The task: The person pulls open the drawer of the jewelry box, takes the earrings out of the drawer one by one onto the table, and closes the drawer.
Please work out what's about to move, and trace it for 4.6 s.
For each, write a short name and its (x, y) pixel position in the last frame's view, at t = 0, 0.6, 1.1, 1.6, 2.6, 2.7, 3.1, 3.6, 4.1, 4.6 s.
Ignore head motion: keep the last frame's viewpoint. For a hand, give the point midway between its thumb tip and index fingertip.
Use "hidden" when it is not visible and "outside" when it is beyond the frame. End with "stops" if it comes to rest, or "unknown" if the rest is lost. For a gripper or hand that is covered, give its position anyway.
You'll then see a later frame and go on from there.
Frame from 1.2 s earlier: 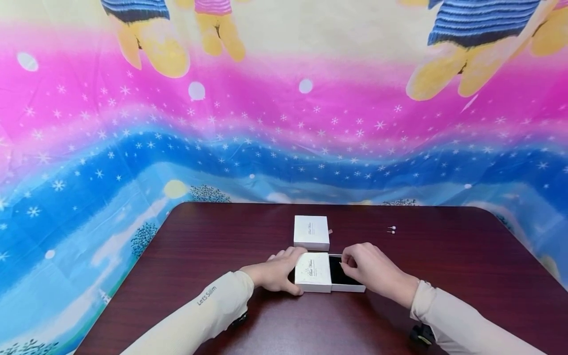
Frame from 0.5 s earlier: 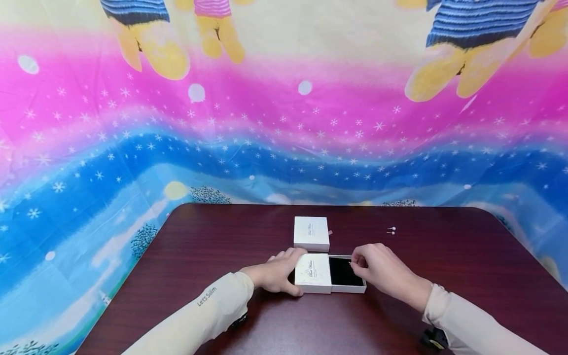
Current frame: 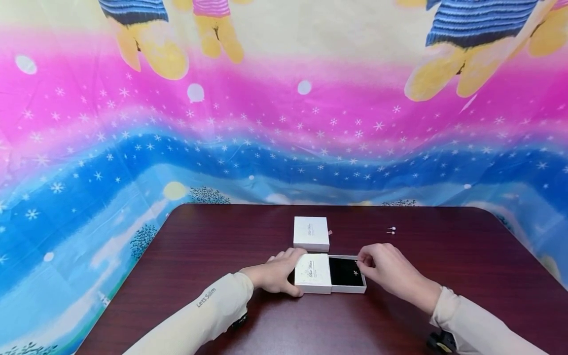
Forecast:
small silver star earring: (357, 261) (364, 260) (372, 259) (381, 257) (395, 256) (395, 256) (400, 257) (405, 258) (405, 260) (405, 263)
right hand: (364, 265) (372, 264) (378, 263) (388, 261) (401, 260) (401, 261) (406, 263) (411, 263) stops

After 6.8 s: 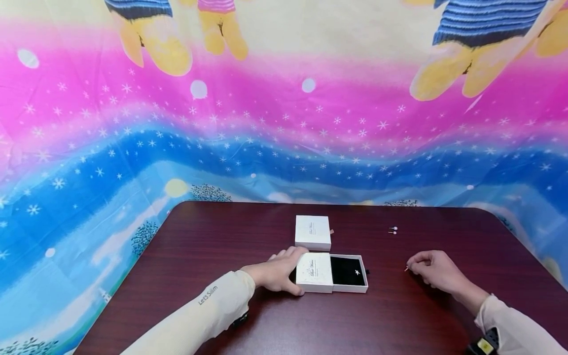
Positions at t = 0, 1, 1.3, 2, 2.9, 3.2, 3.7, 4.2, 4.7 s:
right hand: (413, 268) (414, 269) (413, 269) (407, 273) (411, 272) (411, 268) (407, 266) (400, 267) (393, 270)

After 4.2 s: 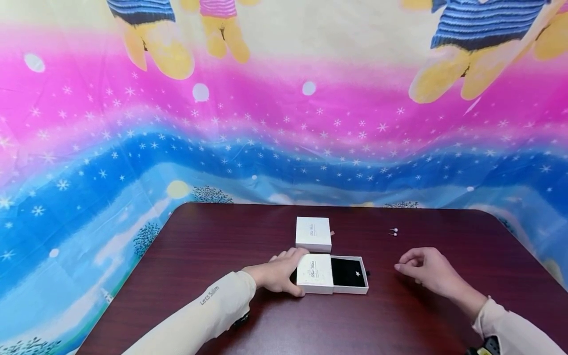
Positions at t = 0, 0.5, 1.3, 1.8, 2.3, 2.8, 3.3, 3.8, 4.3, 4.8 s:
right hand: (400, 268) (393, 272) (384, 276) (381, 278) (379, 278) (373, 279) (369, 279) (364, 276) (362, 277) (359, 278)

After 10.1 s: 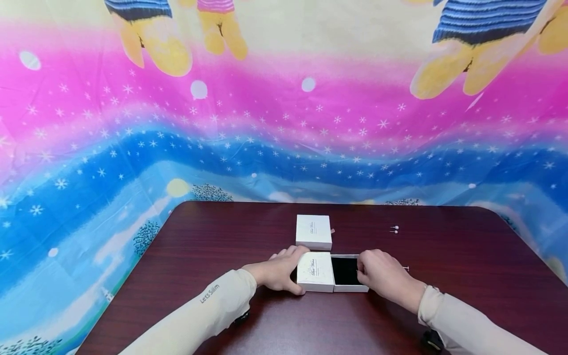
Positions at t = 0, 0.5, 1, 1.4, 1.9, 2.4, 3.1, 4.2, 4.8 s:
right hand: (369, 274) (367, 274) (366, 273) (367, 274) (368, 272) (369, 272) (371, 270) (378, 268) (382, 266)

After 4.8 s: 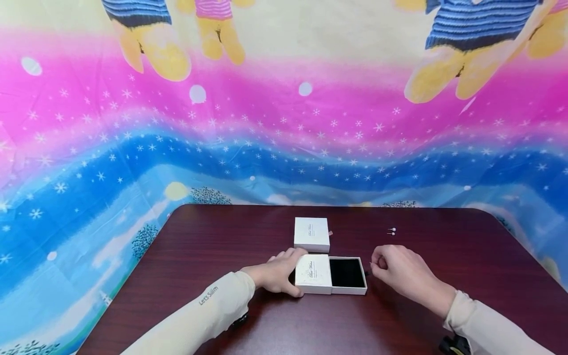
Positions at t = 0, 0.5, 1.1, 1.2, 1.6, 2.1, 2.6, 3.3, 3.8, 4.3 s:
small silver star earring: hidden hidden hidden hidden (384, 265) (388, 265) (392, 264) (396, 264) (400, 263) (404, 262)
right hand: (379, 268) (381, 269) (385, 269) (386, 270) (390, 270) (395, 270) (399, 269) (403, 268) (407, 268) (411, 269)

